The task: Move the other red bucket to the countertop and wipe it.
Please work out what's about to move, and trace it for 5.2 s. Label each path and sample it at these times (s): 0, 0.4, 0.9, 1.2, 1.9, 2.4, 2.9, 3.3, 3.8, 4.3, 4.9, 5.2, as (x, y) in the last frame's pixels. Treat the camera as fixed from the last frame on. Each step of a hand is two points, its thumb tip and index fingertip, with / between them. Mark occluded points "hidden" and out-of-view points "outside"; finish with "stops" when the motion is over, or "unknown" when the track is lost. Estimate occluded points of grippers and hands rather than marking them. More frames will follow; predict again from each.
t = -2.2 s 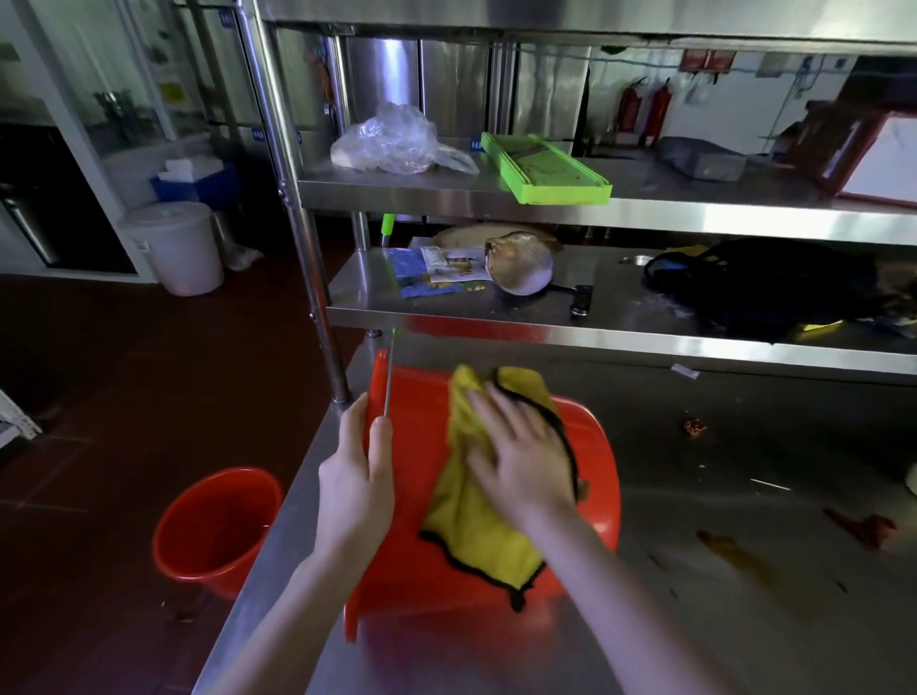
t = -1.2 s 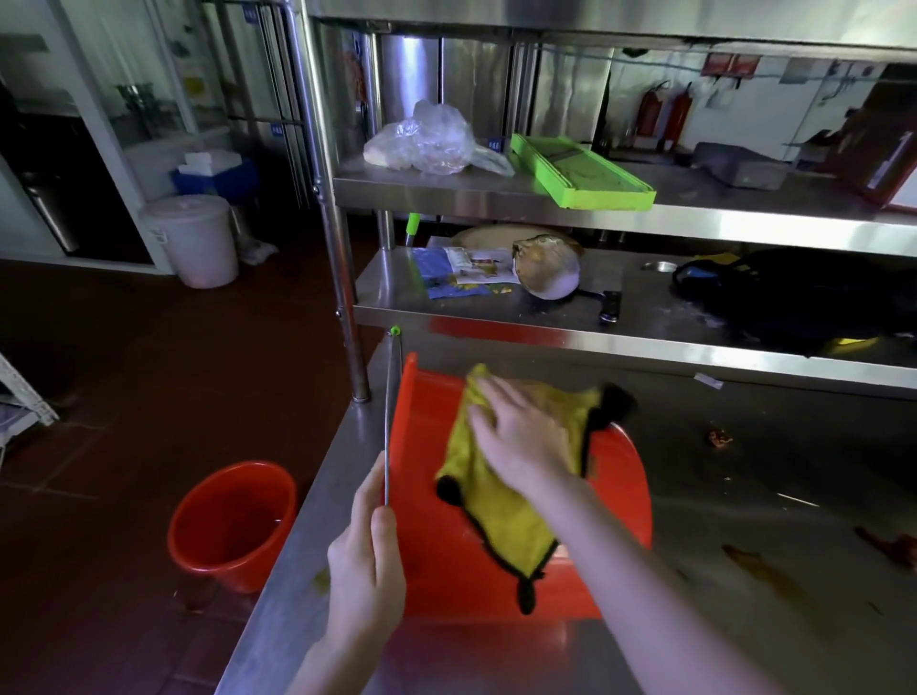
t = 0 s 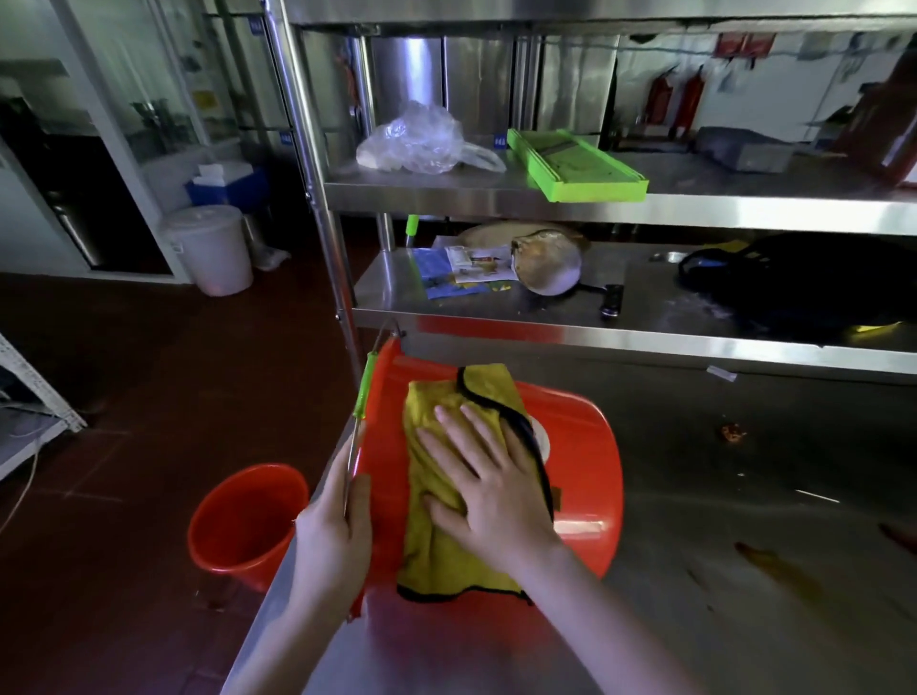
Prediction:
red plastic bucket: (484, 480) (487, 485) (478, 516) (487, 518) (484, 507) (481, 509) (488, 520) (507, 533) (500, 495) (522, 471) (509, 487) (516, 505)
yellow cloth with black trim: (470, 484) (493, 452) (430, 519) (452, 470) (530, 464) (585, 500) (449, 480) (569, 492) (466, 492) (497, 464) (478, 487) (497, 483)
left hand: (361, 472)/(362, 424) (372, 502)/(366, 452) (391, 391)/(366, 341) (376, 438)/(379, 380) (374, 424)/(382, 369) (371, 432)/(378, 376) (360, 461)/(369, 406) (376, 558)/(379, 489) (396, 462)/(372, 403) (431, 405)/(423, 363) (405, 371)/(408, 397) (401, 411)/(409, 432)
right hand: (425, 491)/(426, 429) (444, 381)/(457, 366) (376, 535)/(382, 460) (393, 401)/(407, 372) (484, 391)/(488, 375) (543, 444)/(541, 402) (392, 425)/(402, 382) (527, 411)/(536, 401) (402, 497)/(411, 436) (444, 443)/(459, 390) (422, 495)/(421, 433) (447, 442)/(452, 388)

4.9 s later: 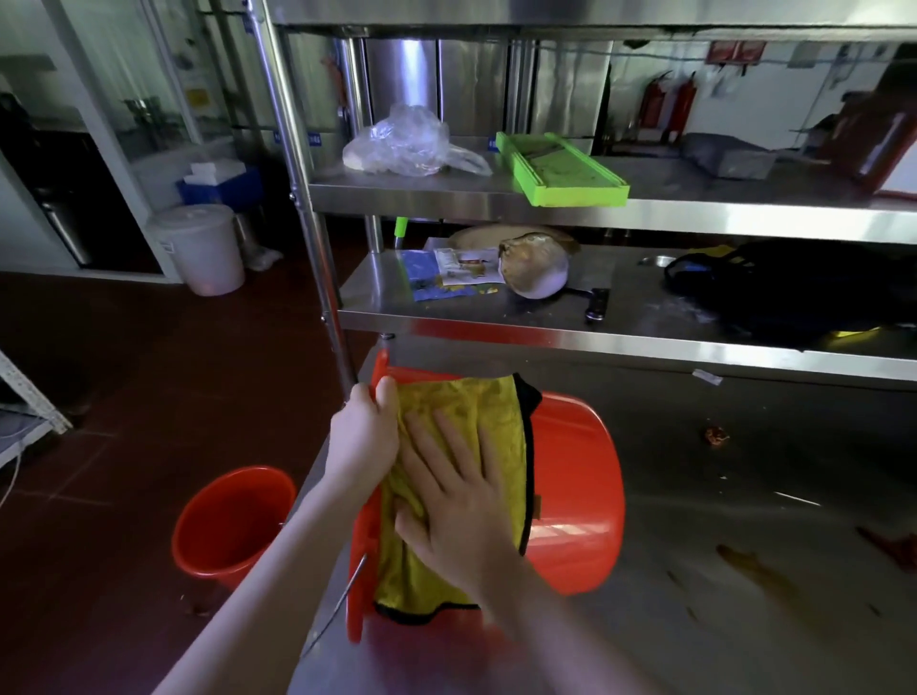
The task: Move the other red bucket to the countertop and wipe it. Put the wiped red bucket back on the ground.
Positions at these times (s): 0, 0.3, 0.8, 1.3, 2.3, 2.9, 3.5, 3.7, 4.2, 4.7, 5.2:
red plastic bucket: (487, 490) (493, 508) (487, 511) (481, 522) (483, 523) (474, 524) (476, 546) (483, 553) (502, 523) (492, 520) (425, 492)
yellow cloth with black trim: (456, 490) (472, 484) (573, 500) (444, 482) (483, 522) (564, 544) (432, 495) (440, 530) (513, 473) (584, 480) (492, 514)
left hand: (383, 373)/(388, 399) (378, 413)/(387, 434) (379, 435)/(389, 450) (359, 463)/(380, 461) (357, 440)/(379, 427) (348, 450)/(355, 426) (338, 474)/(365, 450) (381, 389)/(387, 430) (366, 492)/(379, 493) (363, 489)/(375, 500) (349, 381)/(354, 392)
right hand: (399, 498)/(399, 435) (425, 444)/(431, 391) (538, 462)/(541, 416) (374, 440)/(384, 389) (416, 537)/(410, 463) (521, 558)/(522, 486) (385, 457)/(392, 405) (386, 529)/(381, 456) (475, 400)/(481, 388) (552, 407)/(555, 408) (465, 527)/(459, 465)

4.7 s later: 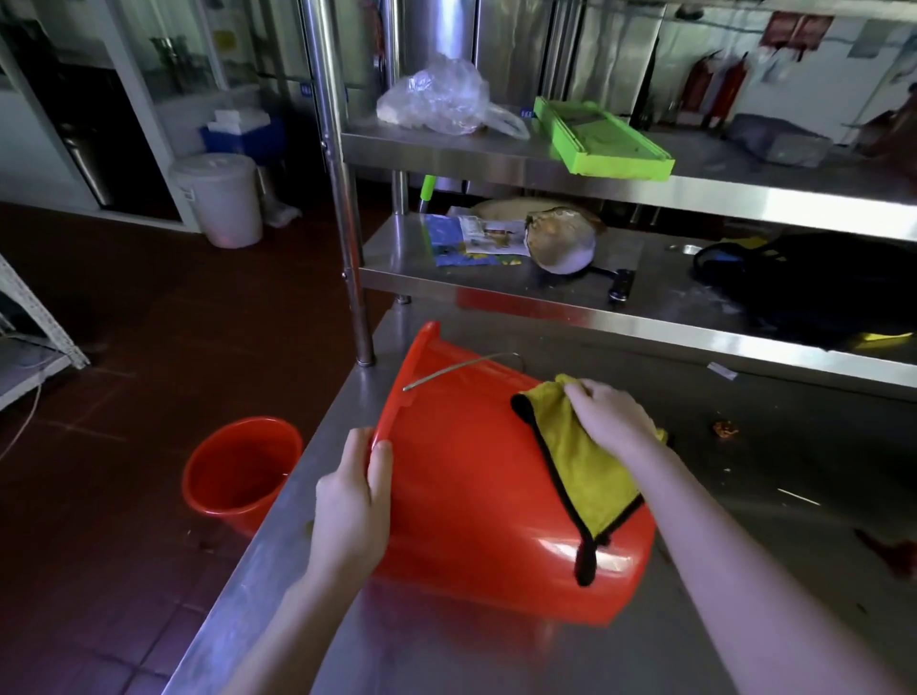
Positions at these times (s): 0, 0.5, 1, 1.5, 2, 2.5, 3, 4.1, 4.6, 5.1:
red plastic bucket: (502, 480) (437, 449) (294, 450) (285, 457) (210, 448) outside outside (119, 599) (150, 610) (163, 589)
yellow cloth with black trim: (587, 459) (495, 481) (511, 534) (511, 534) (511, 534) (511, 534) (511, 534) hidden hidden hidden
left hand: (379, 439)/(389, 451) (373, 332)/(375, 345) (342, 422)/(330, 382) (338, 508)/(307, 455) (58, 534)/(6, 494) outside outside (23, 678)/(26, 646) (67, 689)/(73, 655) (91, 653)/(86, 631)
right hand: (568, 381)/(569, 383) (474, 484)/(473, 426) (439, 448)/(435, 409) (386, 402)/(398, 413) (339, 406)/(367, 399) (26, 469)/(114, 433) (18, 490)/(86, 464) (182, 599)/(216, 575) (213, 613)/(238, 590) (205, 611)/(207, 593)

